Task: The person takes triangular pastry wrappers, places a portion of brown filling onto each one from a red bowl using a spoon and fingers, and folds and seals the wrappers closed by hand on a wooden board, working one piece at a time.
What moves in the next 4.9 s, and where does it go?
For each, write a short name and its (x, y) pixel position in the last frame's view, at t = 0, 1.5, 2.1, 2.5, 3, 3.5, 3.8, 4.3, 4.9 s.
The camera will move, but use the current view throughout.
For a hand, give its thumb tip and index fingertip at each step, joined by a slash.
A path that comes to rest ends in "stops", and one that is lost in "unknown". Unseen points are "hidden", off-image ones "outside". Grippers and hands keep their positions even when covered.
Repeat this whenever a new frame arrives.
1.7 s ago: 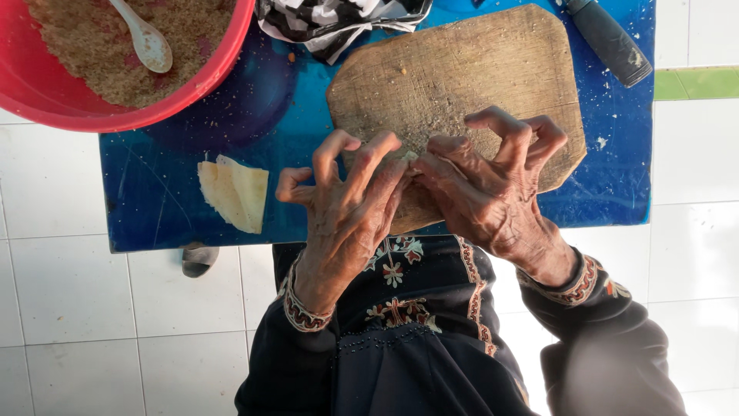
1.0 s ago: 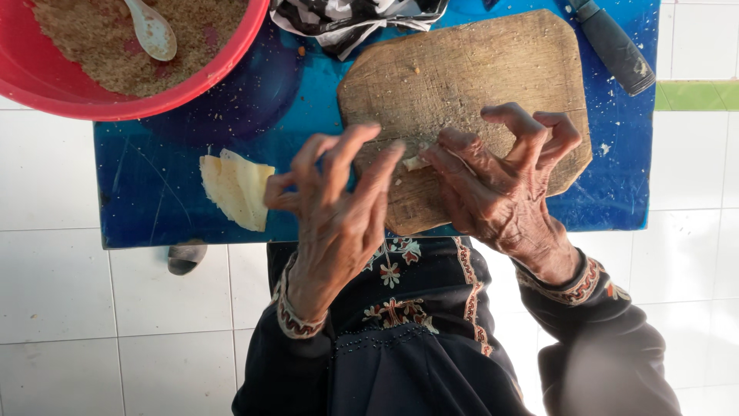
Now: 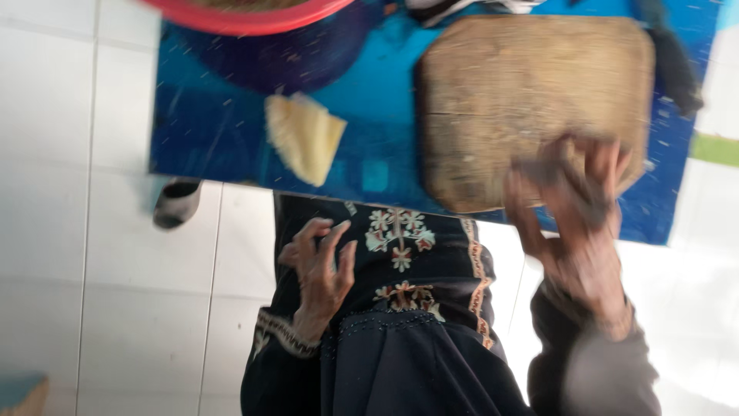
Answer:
triangular pastry wrapper: hidden (359, 128) (439, 182) (464, 155) stops
left hand: (351, 244)/(344, 225) (317, 143)/(258, 98) (417, 177)/(408, 153) (421, 162)/(418, 125) (440, 180)/(407, 120) (445, 193)/(411, 134) (444, 205)/(429, 151) (444, 201)/(439, 153) (442, 186)/(436, 140)
right hand: (511, 188)/(511, 170) (375, 111)/(362, 90) (455, 169)/(449, 130) (463, 134)/(467, 107) outside outside (539, 55)/(581, 26) (487, 158)/(461, 123) (486, 167)/(481, 140)

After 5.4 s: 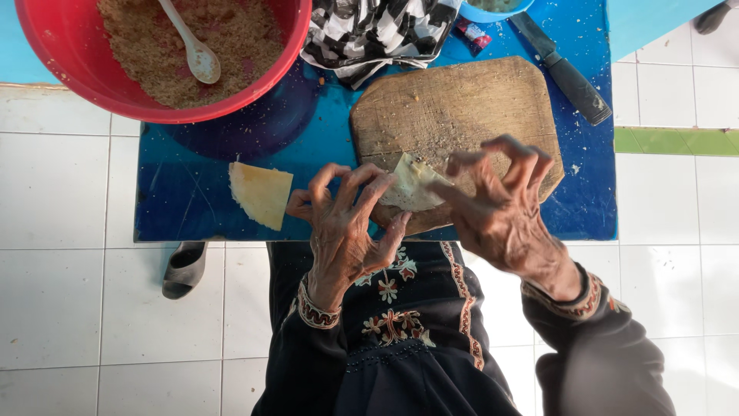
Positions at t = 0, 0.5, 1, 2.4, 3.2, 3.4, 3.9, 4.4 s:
white plastic spoon: (195, 49) (195, 49) (195, 49) (195, 49) (236, 54) (238, 52) outside (278, 26)
triangular pastry wrapper: (412, 186) (410, 188) (413, 187) (422, 182) stops
left hand: (405, 218)/(391, 178) (403, 219)/(388, 178) (405, 219)/(390, 179) (422, 206)/(405, 158) (448, 224)/(425, 170) (445, 223)/(425, 171) (444, 215)/(427, 171) (443, 215)/(424, 169)
right hand: (441, 205)/(419, 184) (416, 205)/(417, 166) (463, 187)/(441, 176) (328, 36)/(313, 26) (243, 46)/(190, 30) (249, 47)/(206, 31) (313, 0)/outside (318, 23)/(288, 11)

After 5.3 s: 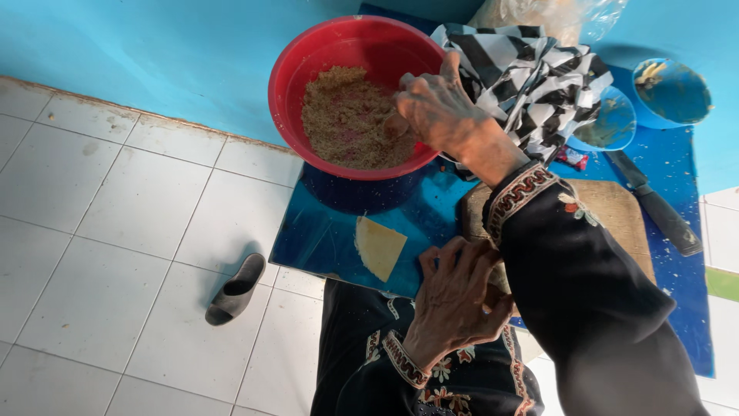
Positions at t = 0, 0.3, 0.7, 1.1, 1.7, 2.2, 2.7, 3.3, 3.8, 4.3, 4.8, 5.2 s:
white plastic spoon: (400, 121) (398, 124) (472, 169) (539, 260) (524, 271) (525, 270) (480, 134) (411, 110) (539, 232) (530, 260) (389, 145) (372, 146)
triangular pastry wrapper: hidden hidden (513, 267) (498, 272) (497, 272) (499, 272) (506, 269) (501, 270) (506, 269) (497, 269) stops
left hand: (512, 301)/(498, 255) (518, 303)/(500, 258) (506, 297)/(493, 252) (491, 296)/(480, 256) (484, 293)/(477, 258) (488, 292)/(481, 259) (495, 290)/(485, 250) (506, 294)/(497, 253) (493, 288)/(484, 253) (483, 287)/(476, 251) (480, 285)/(472, 253) (461, 281)/(460, 255)
right hand: (392, 123)/(404, 109) (425, 105)/(414, 114) (503, 158)/(487, 153) (543, 262)/(547, 254) (550, 293)/(538, 274) (559, 287)/(550, 279) (512, 156)/(505, 128) (447, 109)/(436, 103) (557, 227)/(556, 224) (551, 272)/(545, 262) (442, 158)/(412, 111) (530, 280)/(536, 268)

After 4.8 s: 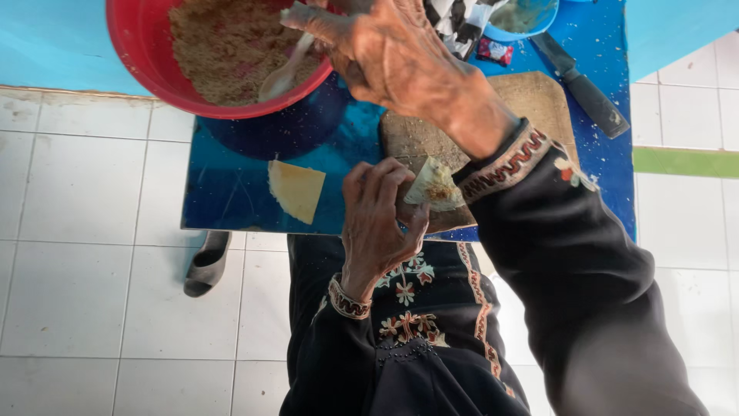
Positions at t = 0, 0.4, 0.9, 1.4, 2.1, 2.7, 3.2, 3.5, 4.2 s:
white plastic spoon: (286, 72) (267, 77) stops
triangular pastry wrapper: (435, 185) (433, 187) (426, 186) (420, 188) (422, 187) (423, 181) (425, 178) (422, 175) (421, 172)
left hand: (424, 208)/(409, 176) (404, 207)/(396, 181) (397, 199)/(397, 193) (396, 203)/(393, 195) (407, 199)/(409, 185) (413, 216)/(417, 200) (421, 218)/(417, 193) (417, 197)/(424, 187) (412, 192)/(418, 180)
right hand: (355, 78)/(305, 26) (471, 193)/(475, 179) (456, 206)/(457, 185) (444, 202)/(439, 188) (437, 205)/(430, 188) (442, 214)/(432, 200) (437, 210)/(434, 182) (436, 193)/(436, 180) (429, 196)/(429, 177)

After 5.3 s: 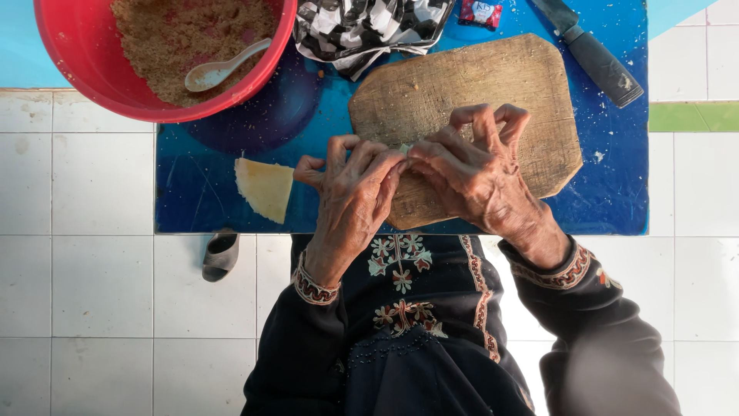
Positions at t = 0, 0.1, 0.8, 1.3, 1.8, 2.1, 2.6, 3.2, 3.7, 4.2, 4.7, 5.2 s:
triangular pastry wrapper: (405, 155) (405, 154) (410, 157) (412, 156) (415, 149) (407, 138) (429, 108) hidden hidden hidden hidden hidden
triangular pastry wrapper: hidden hidden hidden hidden hidden hidden hidden hidden hidden (300, 165) (324, 149) (427, 156)
left hand: (398, 174)/(403, 157) (400, 172)/(404, 155) (401, 177)/(405, 160) (398, 169)/(403, 152) (396, 164)/(403, 144) (362, 168)/(347, 133) (258, 166)/(207, 147) (269, 161)/(247, 141) (283, 180)/(255, 136) (294, 186)/(261, 135) (307, 176)/(268, 126) (281, 179)/(247, 141)
right hand: (412, 175)/(415, 149) (417, 179)/(417, 154) (418, 175)/(419, 153) (421, 169)/(421, 152) (429, 167)/(417, 137) (423, 167)/(415, 130) (433, 129)/(428, 100) (379, 223)/(366, 206) (363, 256)/(349, 254) (319, 188)/(311, 176) (346, 152)/(342, 143) (473, 174)/(446, 165)

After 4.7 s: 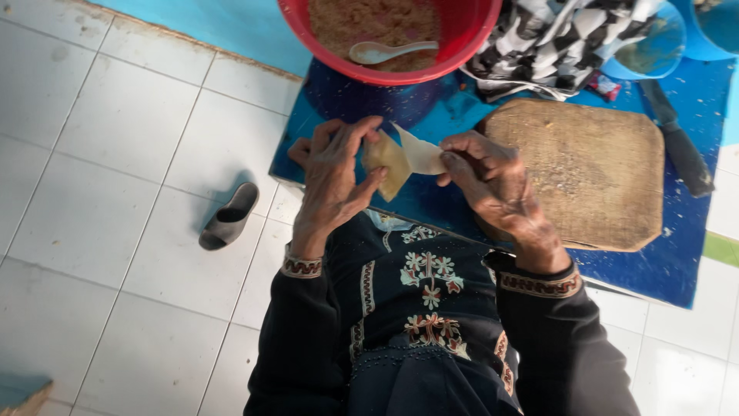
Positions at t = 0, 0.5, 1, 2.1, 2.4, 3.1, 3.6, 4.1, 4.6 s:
triangular pastry wrapper: (421, 153) (505, 189) (521, 207) (511, 221) (512, 220) (508, 216) (511, 214) (502, 215) (504, 214)
left hand: (388, 172)/(379, 115) (367, 167)/(354, 122) (493, 228)/(493, 209) (488, 247)/(485, 222) (486, 243)/(485, 220) (482, 239)/(481, 213) (478, 228)/(481, 209) (477, 223)/(485, 200) (479, 224)/(486, 191)
right hand: (442, 161)/(439, 152) (540, 217)/(525, 202) (543, 229)/(546, 197) (606, 107)/(593, 91) (599, 113)/(609, 95) (591, 112)/(603, 99) (573, 142)/(603, 123) (511, 228)/(519, 192) (523, 222)/(519, 194)

